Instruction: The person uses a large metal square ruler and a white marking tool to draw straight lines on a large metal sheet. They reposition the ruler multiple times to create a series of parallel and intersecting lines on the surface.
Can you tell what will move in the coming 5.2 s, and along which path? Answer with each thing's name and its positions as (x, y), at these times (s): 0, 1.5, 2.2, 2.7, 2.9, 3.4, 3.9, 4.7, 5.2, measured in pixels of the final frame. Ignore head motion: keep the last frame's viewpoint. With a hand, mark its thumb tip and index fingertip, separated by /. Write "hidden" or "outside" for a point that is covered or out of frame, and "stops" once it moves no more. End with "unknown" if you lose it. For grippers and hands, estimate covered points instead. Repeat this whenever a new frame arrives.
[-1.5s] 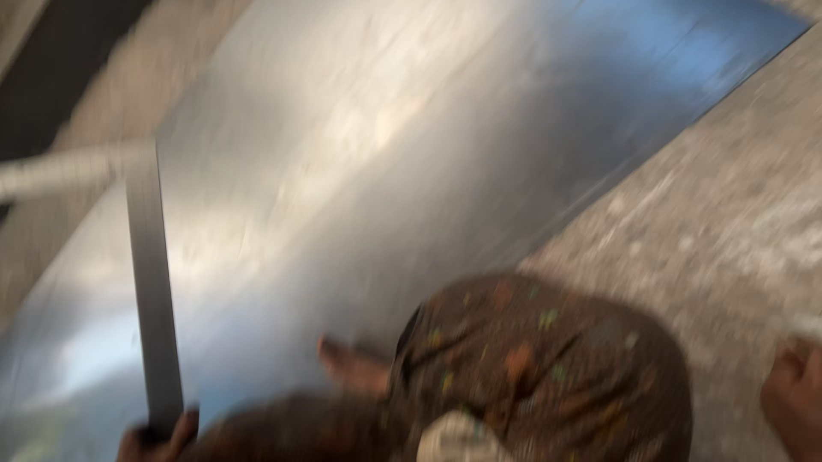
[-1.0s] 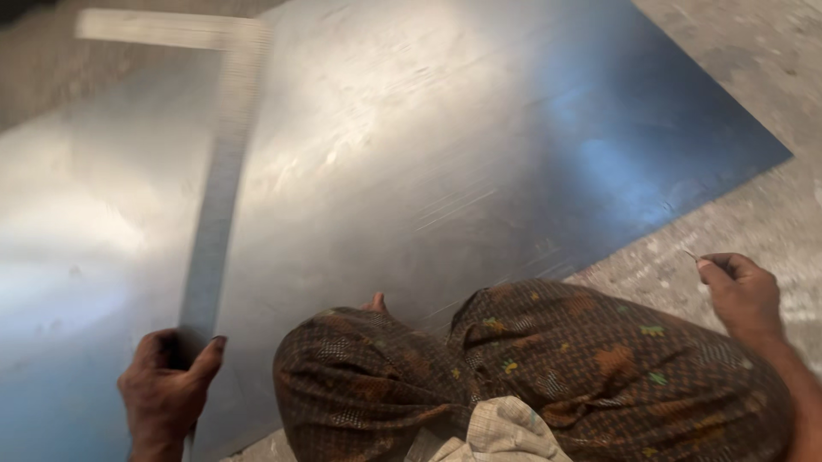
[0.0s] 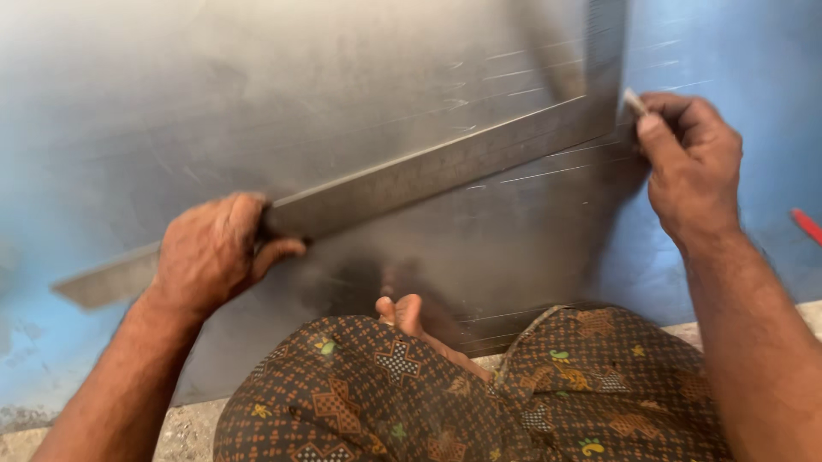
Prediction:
metal L-shaped square ruler: (411, 180) (439, 160) (431, 164) (428, 164) (427, 168) (413, 175) stops
white chalk marking stick: (638, 105) hidden hidden (557, 201) (543, 199) (537, 197) stops
left hand: (302, 251)/(261, 212) (309, 221)/(306, 156) (312, 222)/(318, 161) (313, 216)/(318, 159) (315, 218)/(320, 161) stops
right hand: (650, 123)/(645, 119) (652, 110)/(646, 128) (687, 128)/(679, 136) (554, 200)/(556, 181) (542, 204)/(548, 196) (531, 194)/(535, 190) (527, 190)/(533, 190) stops

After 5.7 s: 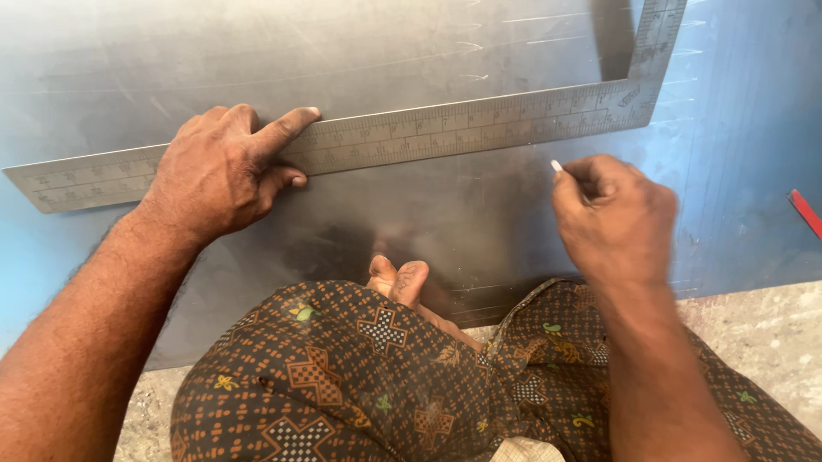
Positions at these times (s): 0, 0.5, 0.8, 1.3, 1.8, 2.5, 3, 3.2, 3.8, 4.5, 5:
white chalk marking stick: (563, 175) (565, 164) (563, 167) (546, 151) (575, 172) (558, 196) (583, 163) (580, 153) (568, 152) (573, 156) (565, 152)
right hand: (563, 174)/(565, 170) (553, 153)/(560, 144) (554, 161)/(555, 152) (546, 150)/(548, 149) (562, 165)/(563, 153) (547, 180)/(552, 175) (581, 166)/(581, 164) (581, 160)/(582, 158) (563, 159)/(566, 158) (573, 162)/(576, 150) (564, 154)/(567, 155)

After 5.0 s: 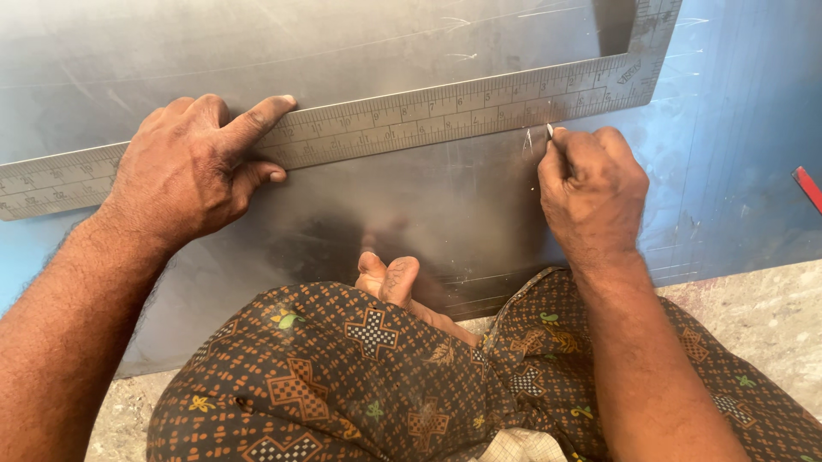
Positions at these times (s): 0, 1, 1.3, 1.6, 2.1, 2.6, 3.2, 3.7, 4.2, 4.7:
metal L-shaped square ruler: (396, 122) (399, 119) (399, 120) (401, 121) (399, 123) (378, 109) outside stops
white chalk marking stick: (552, 135) (576, 132) (575, 130) (584, 135) (572, 171) (634, 69) outside outside outside outside
left hand: (280, 175)/(287, 99) (279, 175)/(286, 98) (280, 176)/(287, 98) (280, 177)/(288, 99) (279, 177)/(288, 102) (265, 155)/(265, 73) outside stops
right hand: (551, 137)/(554, 137) (575, 143)/(576, 136) (574, 138)/(577, 137) (585, 143)/(588, 132) (583, 162)/(583, 154) (635, 42)/(636, 40) outside outside outside outside

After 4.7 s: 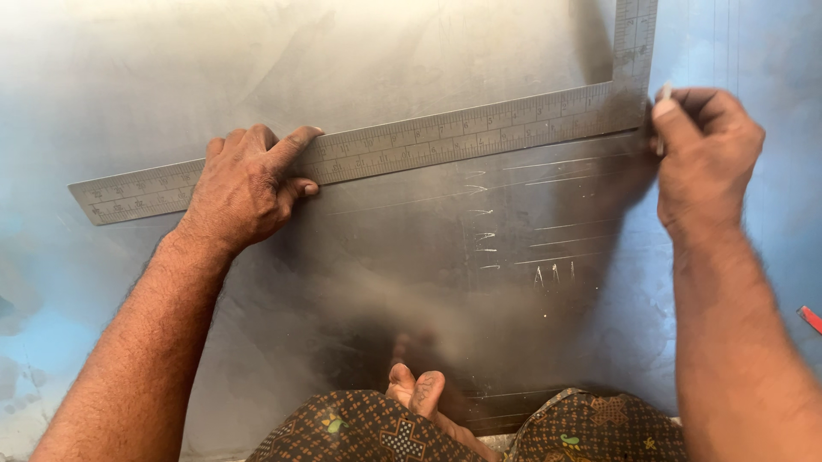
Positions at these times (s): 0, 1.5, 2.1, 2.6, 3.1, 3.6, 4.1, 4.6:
metal L-shaped square ruler: (432, 140) (412, 138) stops
white chalk marking stick: (663, 118) (549, 164) (554, 166) (563, 149) (557, 168) (563, 150) (587, 158) (586, 153)
right hand: (659, 99)/(659, 101) (549, 168)/(550, 161) (565, 175)/(562, 173) (565, 156)/(562, 153) (559, 175)/(562, 170) (566, 155)/(566, 156) (588, 157)/(588, 154) (583, 151)/(582, 151)

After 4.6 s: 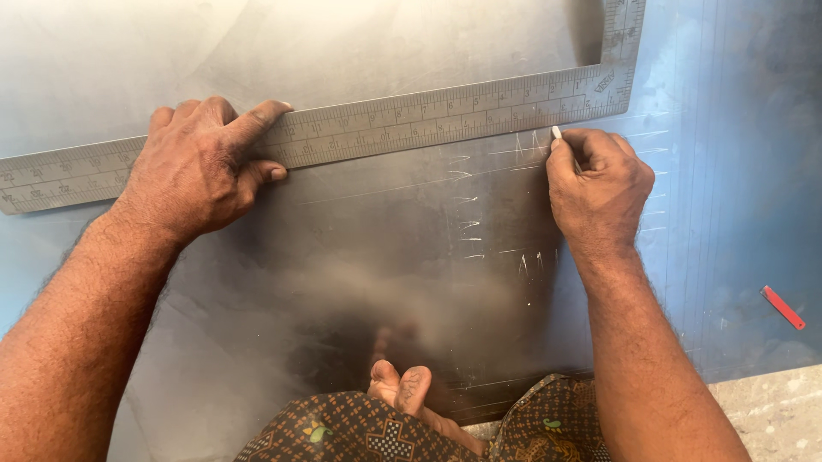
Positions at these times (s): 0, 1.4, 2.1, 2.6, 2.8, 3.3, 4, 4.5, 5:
metal L-shaped square ruler: (385, 126) (382, 141) (384, 207) (281, 338) (311, 328) (325, 332) (345, 324) stops
white chalk marking stick: (565, 148) (657, 197) stops
flat red scribing blade: (783, 308) hidden outside (506, 312) (541, 328) (539, 344) (509, 344) (505, 350) (505, 350)
left hand: (280, 172)/(280, 109) (276, 184)/(278, 122) (244, 287)/(171, 247) (248, 384)/(207, 329) (314, 374)/(319, 288) (345, 370)/(355, 292) (342, 366)/(356, 288) stops
right hand: (562, 146)/(560, 146) (728, 226)/(756, 204) (801, 338)/(794, 316) (486, 321)/(478, 304) (532, 344)/(526, 318) (530, 354)/(525, 339) (501, 356)/(504, 342) stops

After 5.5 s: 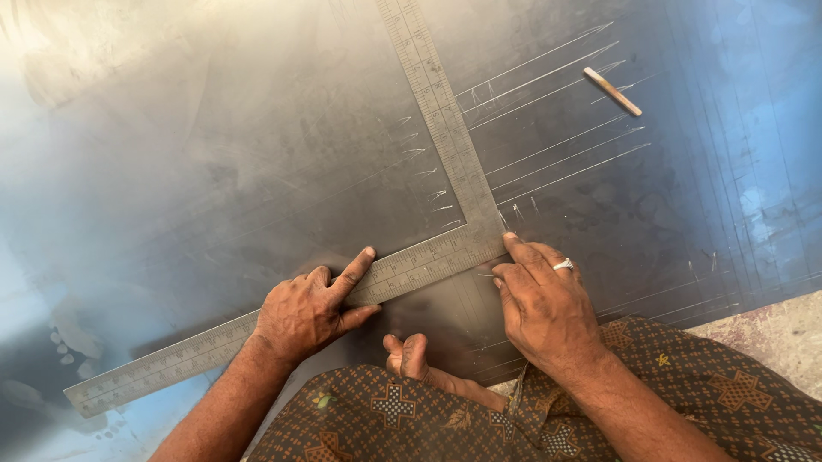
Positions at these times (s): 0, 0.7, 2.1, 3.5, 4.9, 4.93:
flat red scribing blade: (488, 275) (491, 273) (529, 176) (506, 261) stops
right hand: (499, 285)/(498, 272) (501, 282)/(501, 271) (531, 190)/(536, 183) (511, 271)/(518, 261) (509, 273)/(514, 266) (509, 273)/(514, 266)

